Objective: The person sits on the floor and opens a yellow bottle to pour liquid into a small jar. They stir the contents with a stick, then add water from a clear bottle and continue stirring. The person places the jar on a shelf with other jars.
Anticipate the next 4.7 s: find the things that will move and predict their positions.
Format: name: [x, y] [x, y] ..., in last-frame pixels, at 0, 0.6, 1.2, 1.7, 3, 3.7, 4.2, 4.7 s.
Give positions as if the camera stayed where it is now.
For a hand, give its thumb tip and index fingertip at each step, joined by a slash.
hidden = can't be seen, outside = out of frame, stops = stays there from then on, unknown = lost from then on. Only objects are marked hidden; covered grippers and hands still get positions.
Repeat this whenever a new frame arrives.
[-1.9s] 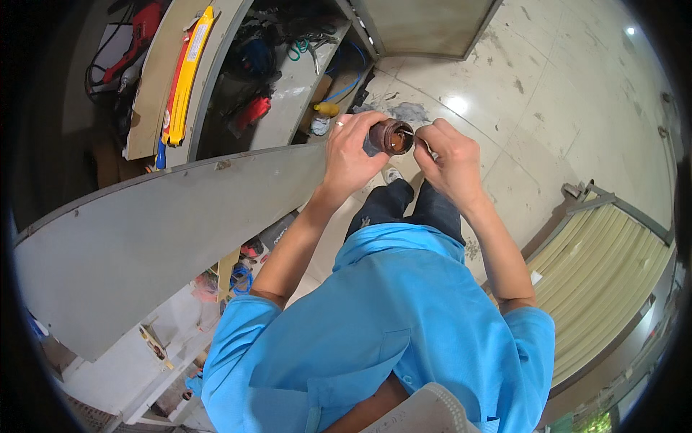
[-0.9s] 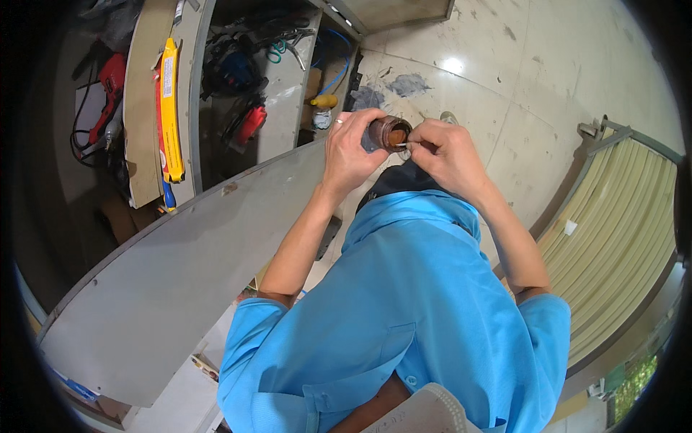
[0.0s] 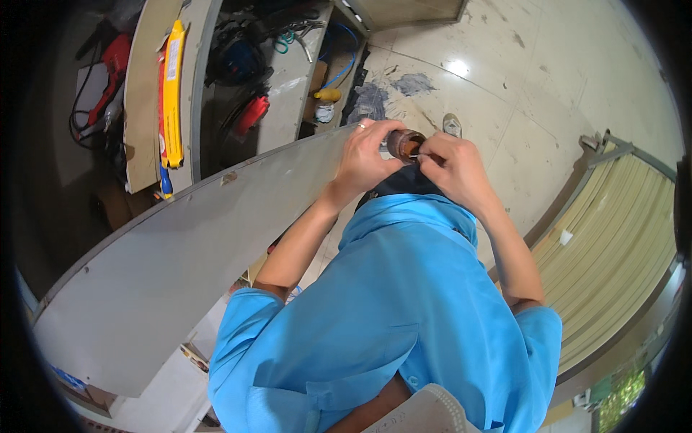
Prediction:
small brown paint jar: [404, 145] [394, 145] [372, 156] [385, 174] [388, 167] [391, 155] [403, 161] [425, 196]
white cotton swab stirring stick: [415, 156] [407, 154] [385, 155] [394, 172] [395, 165] [397, 152] hidden hidden
yellow bottle: [328, 95] [328, 95] [328, 95] [315, 102] hidden hidden hidden hidden
left hand: [404, 159]/[404, 128] [397, 158]/[389, 129] [379, 167]/[361, 145] [396, 176]/[374, 170] [397, 169]/[376, 163] [399, 158]/[380, 150] [412, 170]/[389, 154] [436, 195]/[409, 190]
right hand: [426, 157]/[427, 151] [417, 158]/[417, 151] [382, 98]/[391, 95] [315, 101]/[314, 98] [269, 124]/[264, 123] [330, 105]/[328, 101] unknown

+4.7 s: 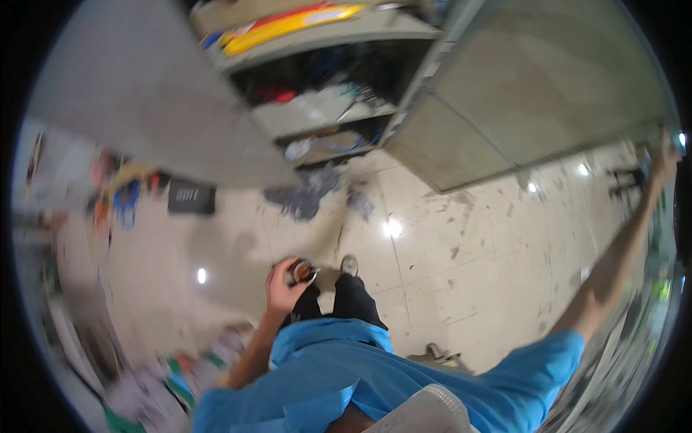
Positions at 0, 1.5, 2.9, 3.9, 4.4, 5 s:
small brown paint jar: [302, 272] [234, 115] [261, 1] [173, 111] [90, 227] [65, 230]
white cotton swab stirring stick: hidden [245, 116] outside [104, 187] [92, 219] [62, 226]
gray metal cabinet door: [146, 97] [127, 79] [99, 69] [118, 88] [118, 88] hidden
gray metal cabinet door with inner brace: [530, 97] [523, 126] [345, 81] [407, 51] [407, 51] hidden
left hand: [308, 278]/[296, 257] [236, 135]/[229, 99] [252, 35]/outside [177, 149]/[169, 98] [96, 237]/[85, 220] [70, 234]/[60, 225]

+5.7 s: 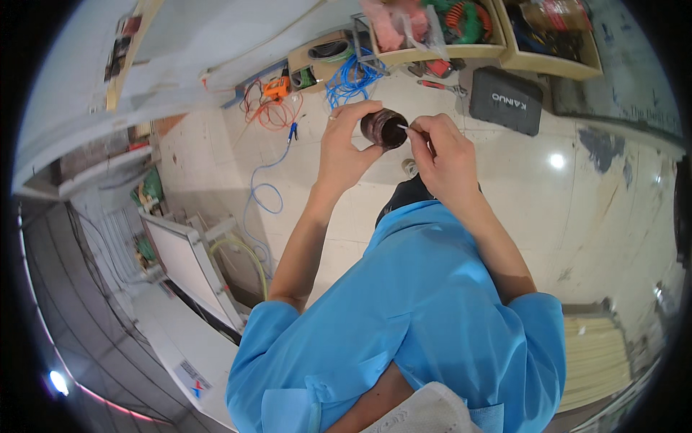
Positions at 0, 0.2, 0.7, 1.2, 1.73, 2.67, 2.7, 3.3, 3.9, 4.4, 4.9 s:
small brown paint jar: [384, 129] [388, 131] [400, 125] [413, 125] [418, 127] [445, 143] [446, 144] [449, 167] [418, 154] [415, 163] [412, 164]
white cotton swab stirring stick: [403, 128] [402, 143] [418, 133] [439, 130] [447, 134] [462, 162] [463, 162] [473, 179] [435, 173] [431, 183] [423, 184]
left hand: [383, 144]/[378, 106] [386, 150]/[385, 110] [397, 145]/[406, 105] [408, 143]/[418, 105] [412, 142]/[423, 105] [436, 158]/[450, 123] [437, 159]/[451, 124] [436, 181]/[462, 152] [399, 164]/[435, 146] [397, 170]/[429, 151] [398, 167]/[426, 152]
right hand: [410, 141]/[415, 133] [415, 149]/[422, 142] [427, 141]/[433, 136] [440, 141]/[446, 138] [462, 147]/[464, 146] [464, 172]/[471, 167] [467, 175]/[474, 170] [468, 192]/[477, 185] [429, 183]/[435, 182] [425, 191]/[431, 191] [420, 191]/[425, 192]

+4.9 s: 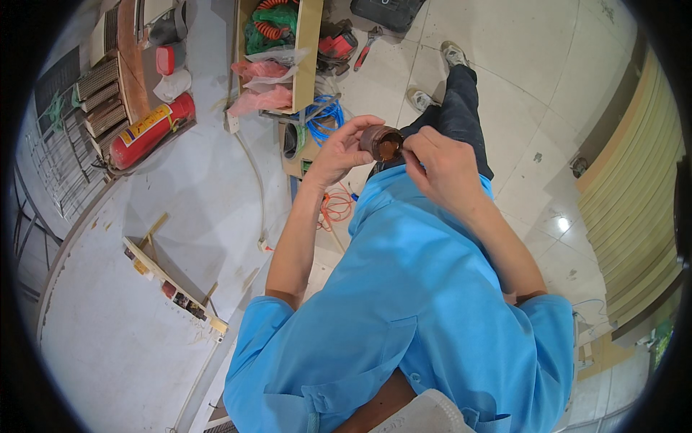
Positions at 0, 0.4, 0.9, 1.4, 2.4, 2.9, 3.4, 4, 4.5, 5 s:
small brown paint jar: [382, 143] [386, 144] stops
white cotton swab stirring stick: [398, 148] [404, 141] [405, 146] [405, 154] [400, 166] [397, 162] [397, 156] [405, 154] [407, 151] [401, 153]
left hand: [374, 163]/[380, 119] [364, 141]/[389, 122] [364, 137]/[399, 133] [362, 132]/[400, 137] [369, 133]/[402, 138] [367, 129]/[403, 136] [365, 129]/[401, 134] [366, 133]/[397, 132] [370, 137]/[400, 132] [368, 131]/[401, 132]

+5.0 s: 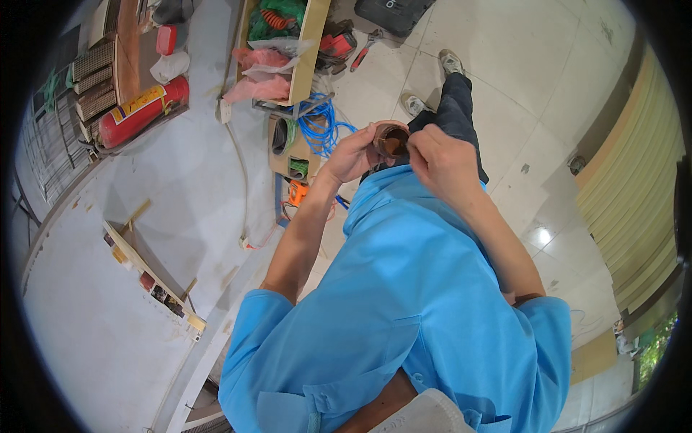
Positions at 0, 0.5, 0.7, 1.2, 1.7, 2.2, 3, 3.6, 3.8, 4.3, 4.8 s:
small brown paint jar: [391, 141] [391, 146] [391, 148] [382, 160] [312, 210] [259, 297] [194, 313] [190, 306] stops
white cotton swab stirring stick: [405, 144] [403, 150] [407, 152] [398, 159] [295, 211] [250, 293] [189, 314] [184, 304] stops
left hand: [371, 121]/[403, 126] [372, 126]/[404, 133] [371, 129]/[402, 132] [359, 148]/[389, 139] [300, 227]/[300, 198] [270, 304]/[252, 291] [199, 312]/[192, 315] [197, 307]/[187, 307] stops
right hand: [409, 152]/[411, 143] [408, 158]/[409, 149] [414, 160]/[417, 156] [410, 163]/[412, 159] [285, 198]/[288, 190] [238, 257]/[243, 253] [189, 294]/[180, 292] [179, 295]/[155, 295] [181, 296]/[159, 303] [181, 296]/[163, 305] [182, 292]/[159, 293]

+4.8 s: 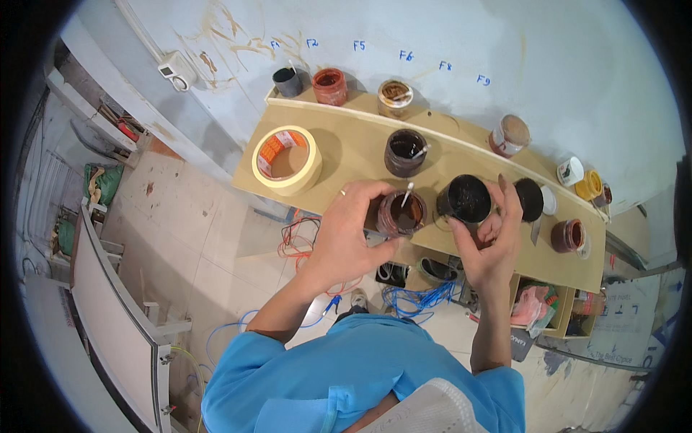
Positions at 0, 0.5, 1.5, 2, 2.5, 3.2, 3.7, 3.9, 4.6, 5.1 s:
small brown paint jar: [401, 213] [407, 212] [411, 214] [413, 208] [415, 191] [410, 190] [409, 183] stops
white cotton swab stirring stick: [407, 195] [410, 191] [412, 192] [412, 188] [413, 172] [413, 176] [412, 166] [411, 164] stops
clear jar of ochre paint: [395, 97] [395, 97] [397, 95] [392, 101] [399, 89] [512, 189] [474, 228] [472, 233] [457, 274] [440, 308]
left hand: [393, 239]/[388, 189] [405, 241]/[400, 192] [407, 247]/[404, 193] [409, 243]/[406, 187] [411, 225]/[401, 170] [406, 212]/[401, 164] [403, 206]/[393, 157] [403, 204]/[392, 156] [393, 213]/[371, 163] [421, 321]/[444, 288]
right hand: [456, 225]/[501, 176] [486, 203]/[520, 145] [414, 118]/[403, 79] [411, 121]/[394, 85] [419, 113]/[397, 71] [513, 220]/[531, 165] [482, 254]/[485, 208] [479, 259]/[481, 212] [452, 295]/[472, 256] [427, 328]/[455, 298]

